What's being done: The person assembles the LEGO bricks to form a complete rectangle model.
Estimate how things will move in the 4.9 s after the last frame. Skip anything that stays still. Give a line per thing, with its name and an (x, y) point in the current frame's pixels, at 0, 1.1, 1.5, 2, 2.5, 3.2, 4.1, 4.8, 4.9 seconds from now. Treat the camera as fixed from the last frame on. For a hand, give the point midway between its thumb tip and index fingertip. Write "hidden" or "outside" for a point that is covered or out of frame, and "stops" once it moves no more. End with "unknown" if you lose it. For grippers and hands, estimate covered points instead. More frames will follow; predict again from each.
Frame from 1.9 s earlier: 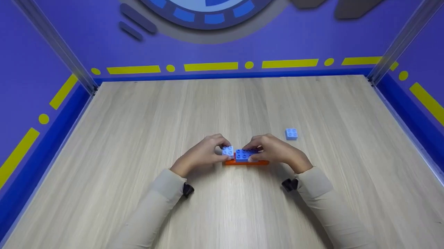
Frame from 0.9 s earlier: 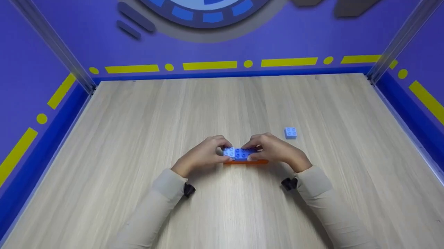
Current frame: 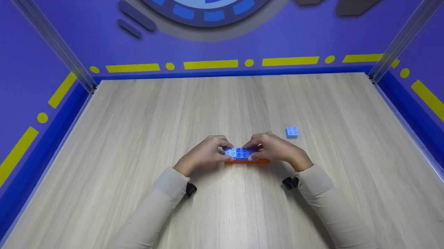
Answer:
right hand: (249, 156) (249, 156) (250, 156) (249, 156) (249, 156) (250, 153) (273, 136) (288, 131) (289, 131)

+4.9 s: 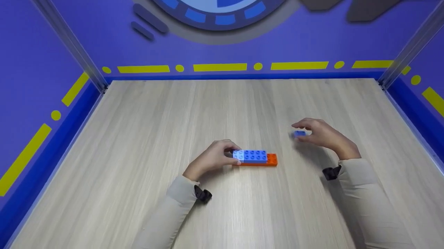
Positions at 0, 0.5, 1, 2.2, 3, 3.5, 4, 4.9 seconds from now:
small light blue square brick: (300, 134) (300, 136) (299, 136) (298, 136) (291, 136) (286, 138) (281, 141) (275, 148)
right hand: (298, 135) (302, 137) (302, 138) (300, 139) (294, 139) (289, 141) (284, 145) (279, 152)

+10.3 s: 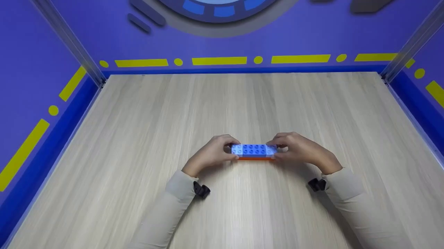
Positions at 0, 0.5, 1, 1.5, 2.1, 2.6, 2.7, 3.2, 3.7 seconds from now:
small light blue square brick: (237, 150) (237, 145) (236, 138) (237, 131) (237, 125) (236, 123) stops
small light blue square brick: (271, 150) (270, 146) (270, 138) (269, 131) (268, 125) (267, 122) stops
blue 2x4 brick: (254, 150) (253, 146) (253, 138) (253, 131) (253, 125) (252, 123) stops
long orange brick: (254, 158) (253, 155) (252, 147) (252, 140) (252, 133) (252, 129) stops
left hand: (242, 155) (241, 148) (241, 140) (240, 133) (236, 127) stops
right hand: (271, 154) (271, 149) (273, 139) (273, 132) (272, 125) (271, 121) stops

